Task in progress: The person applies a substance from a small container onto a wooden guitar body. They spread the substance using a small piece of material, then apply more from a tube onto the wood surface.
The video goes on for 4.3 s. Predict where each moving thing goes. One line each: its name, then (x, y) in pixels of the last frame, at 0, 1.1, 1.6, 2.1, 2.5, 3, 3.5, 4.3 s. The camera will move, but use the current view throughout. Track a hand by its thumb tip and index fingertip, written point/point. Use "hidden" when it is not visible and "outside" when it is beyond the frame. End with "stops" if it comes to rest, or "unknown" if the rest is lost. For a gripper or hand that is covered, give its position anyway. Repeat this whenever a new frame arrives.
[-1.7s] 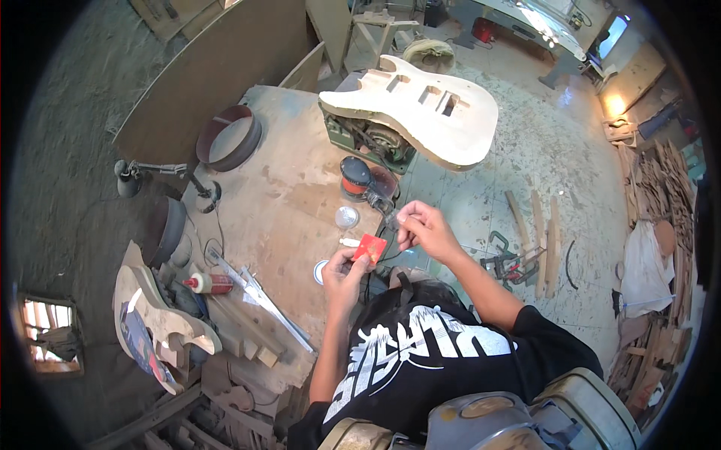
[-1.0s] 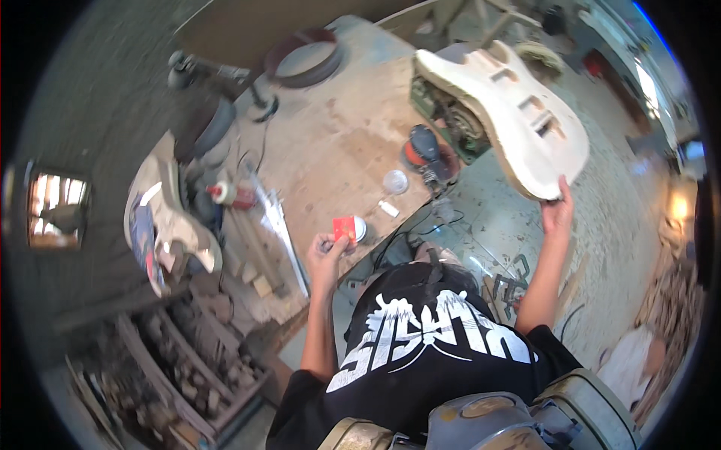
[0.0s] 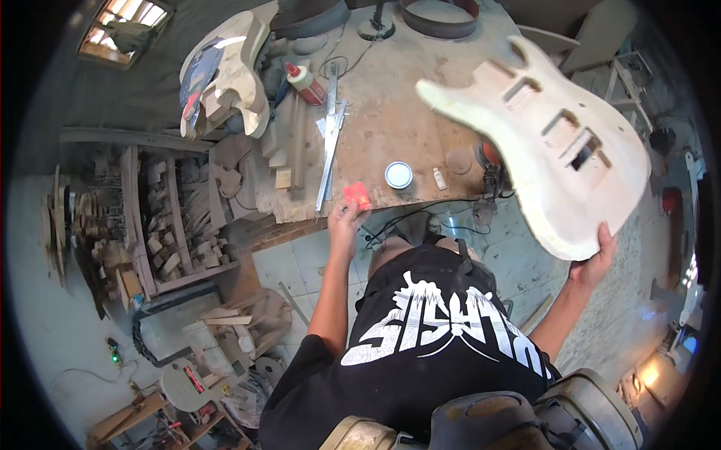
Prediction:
pale unfinished wooden guitar body: (554, 146) (402, 108) (402, 121) (410, 108) stops
small red plastic card: (357, 196) (332, 179) (340, 173) (352, 170) (348, 191) (376, 197) hidden hidden
left hand: (350, 200)/(354, 197) (324, 177)/(332, 173) (333, 171)/(339, 165) (340, 172)/(347, 167) (343, 189)/(343, 190) (380, 201)/(378, 191) (407, 199)/(402, 174) (410, 199)/(404, 178)
right hand: (604, 224)/(605, 207) (448, 74)/(442, 79) (446, 91)/(448, 95) (430, 138)/(438, 128) (398, 196)/(400, 166) (407, 197)/(413, 171) stops

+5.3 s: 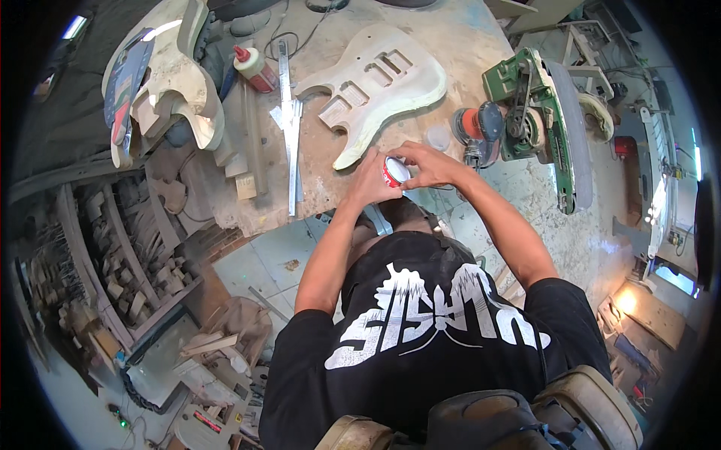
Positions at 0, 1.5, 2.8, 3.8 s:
small red plastic card: hidden (320, 238) (307, 266) (362, 183)
small red tin can: (393, 175) (333, 250) (319, 275) (372, 202)
round white tin lid: (397, 169) (333, 246) (319, 273) (373, 199)
long steel ruler: (286, 101) (286, 101) (286, 101) (451, 171)
silver vernier caliper: (294, 157) (294, 155) (281, 149) (326, 160)
left hand: (400, 189)/(391, 160) (354, 248)/(326, 238) (342, 268)/(312, 265) (386, 211)/(368, 185)
right hand: (405, 189)/(389, 151) (299, 185)/(292, 178) (284, 165)/(280, 168) (447, 185)/(449, 179)

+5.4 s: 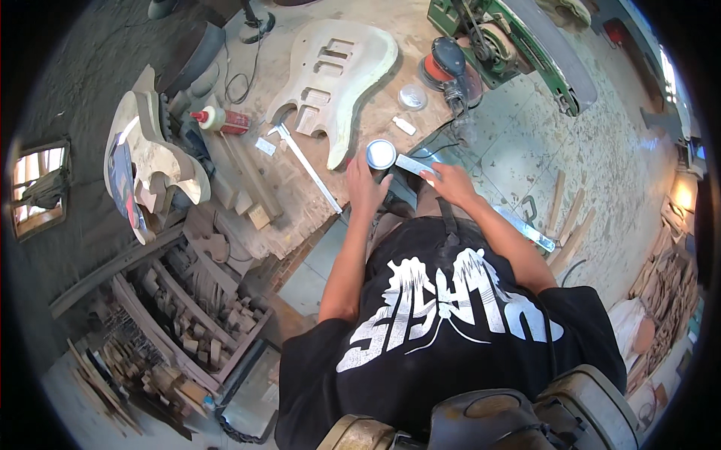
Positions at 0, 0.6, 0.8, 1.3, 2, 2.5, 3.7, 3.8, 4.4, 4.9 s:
small red tin can: (381, 159) (376, 150) (372, 149) (368, 148) (382, 150) (378, 150) (386, 144) stops
round white tin lid: (381, 154) (375, 141) (371, 141) (367, 141) (382, 144) (378, 141) (386, 139) (387, 138) stops
long steel ruler: (473, 199) (489, 194) (494, 189) (505, 190) (489, 191) (484, 187) (421, 144) (421, 143) (483, 186) (480, 194)
left hand: (387, 177)/(364, 152) (398, 156)/(374, 136) (395, 153)/(374, 134) (393, 150)/(364, 133) (404, 157)/(373, 131) (399, 151)/(369, 130) (408, 152)/(379, 126) stops
right hand: (422, 173)/(433, 175) (429, 162)/(440, 166) (425, 160)/(437, 163) (424, 159)/(440, 164) (411, 156)/(433, 164) (407, 150)/(422, 169) (415, 153)/(420, 152) (415, 153)/(419, 149) (415, 138)/(433, 156) (417, 138)/(432, 164)

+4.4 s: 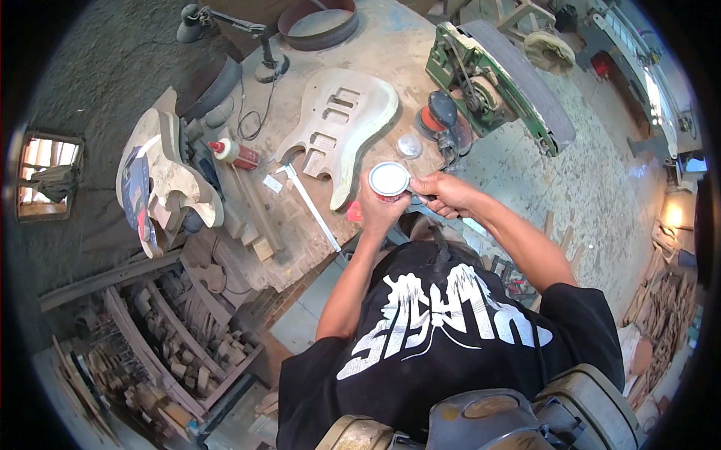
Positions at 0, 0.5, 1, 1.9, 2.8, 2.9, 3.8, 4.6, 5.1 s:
long steel ruler: (471, 225) (469, 234) (467, 238) (435, 216) (413, 195) (415, 193) (411, 192) (409, 193) (406, 202)
left hand: (407, 191)/(382, 168) (407, 194)/(383, 171) (411, 188)/(380, 170) (406, 189)/(378, 167) (404, 182)/(369, 156) (405, 183)/(369, 155) (409, 183)/(374, 164) (406, 185)/(370, 164) (403, 190)/(363, 167)
right hand: (411, 183)/(427, 199) (413, 183)/(425, 206) (411, 184)/(423, 207) (406, 180)/(420, 201) (404, 175)/(417, 197) (404, 174)/(416, 197) (407, 177)/(416, 198) (405, 179)/(415, 200) (401, 184)/(415, 208)

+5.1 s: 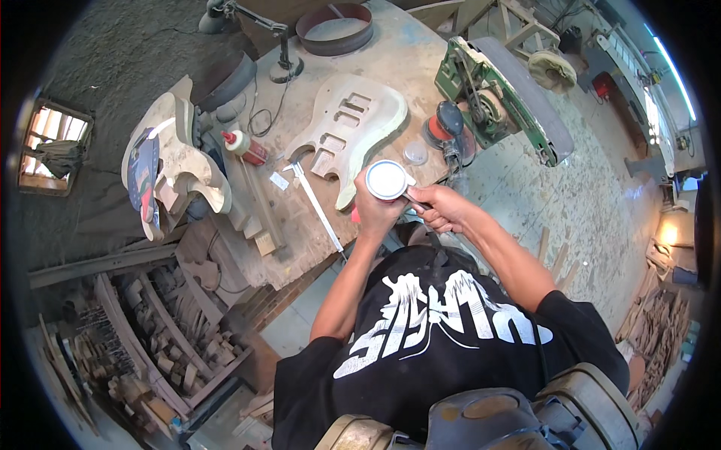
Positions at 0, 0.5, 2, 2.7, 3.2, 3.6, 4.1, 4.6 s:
round white tin lid: (386, 180) (392, 174) (387, 183) (427, 167) stops
long steel ruler: (415, 202) (421, 190) (421, 203) (474, 230) (507, 210) (480, 41) (395, 56) (401, 78)
left hand: (411, 191)/(375, 166) (410, 190)/(385, 169) (410, 198)/(377, 174) (403, 184)/(369, 166) (403, 198)/(376, 178) (377, 218)/(360, 201) (368, 225)/(349, 225) (360, 227)/(355, 227)
right hand: (411, 185)/(422, 209) (413, 175)/(425, 198) (413, 186)/(425, 209) (461, 168)/(458, 188) (517, 109)/(506, 122) outside (402, 82)/(394, 76) (404, 111)/(400, 105)

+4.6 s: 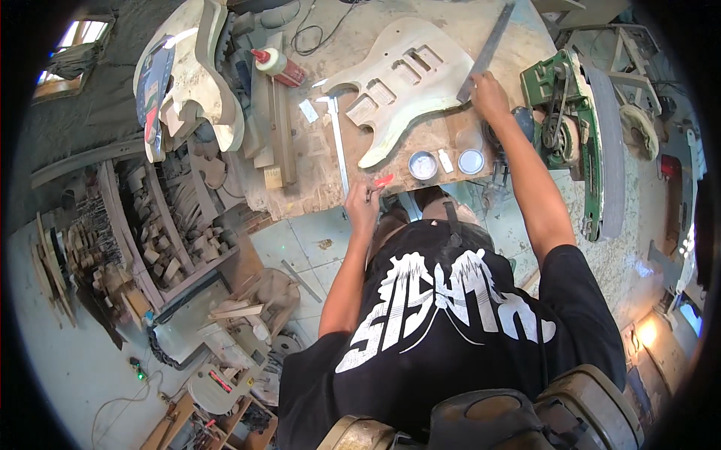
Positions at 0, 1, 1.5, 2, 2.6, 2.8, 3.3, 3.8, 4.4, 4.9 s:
small red plastic card: (383, 181) (421, 196) (422, 208) (422, 202) (420, 196) (451, 179) (430, 160) (424, 161) hidden hidden
left hand: (377, 189)/(371, 189) (403, 193)/(407, 195) (409, 204)/(409, 205) (412, 204)/(409, 207) (405, 197)/(413, 196) (373, 197)/(377, 200) (418, 187)/(400, 160) (426, 180)/(415, 152) stops
right hand: (474, 88)/(472, 79) (431, 201)/(431, 199) (433, 207)/(430, 206) (426, 205)/(426, 199) (429, 196)/(429, 193) (455, 181)/(456, 181) (437, 161)/(438, 156) (430, 161)/(431, 158) (429, 165)/(429, 162) (426, 167)/(427, 163)

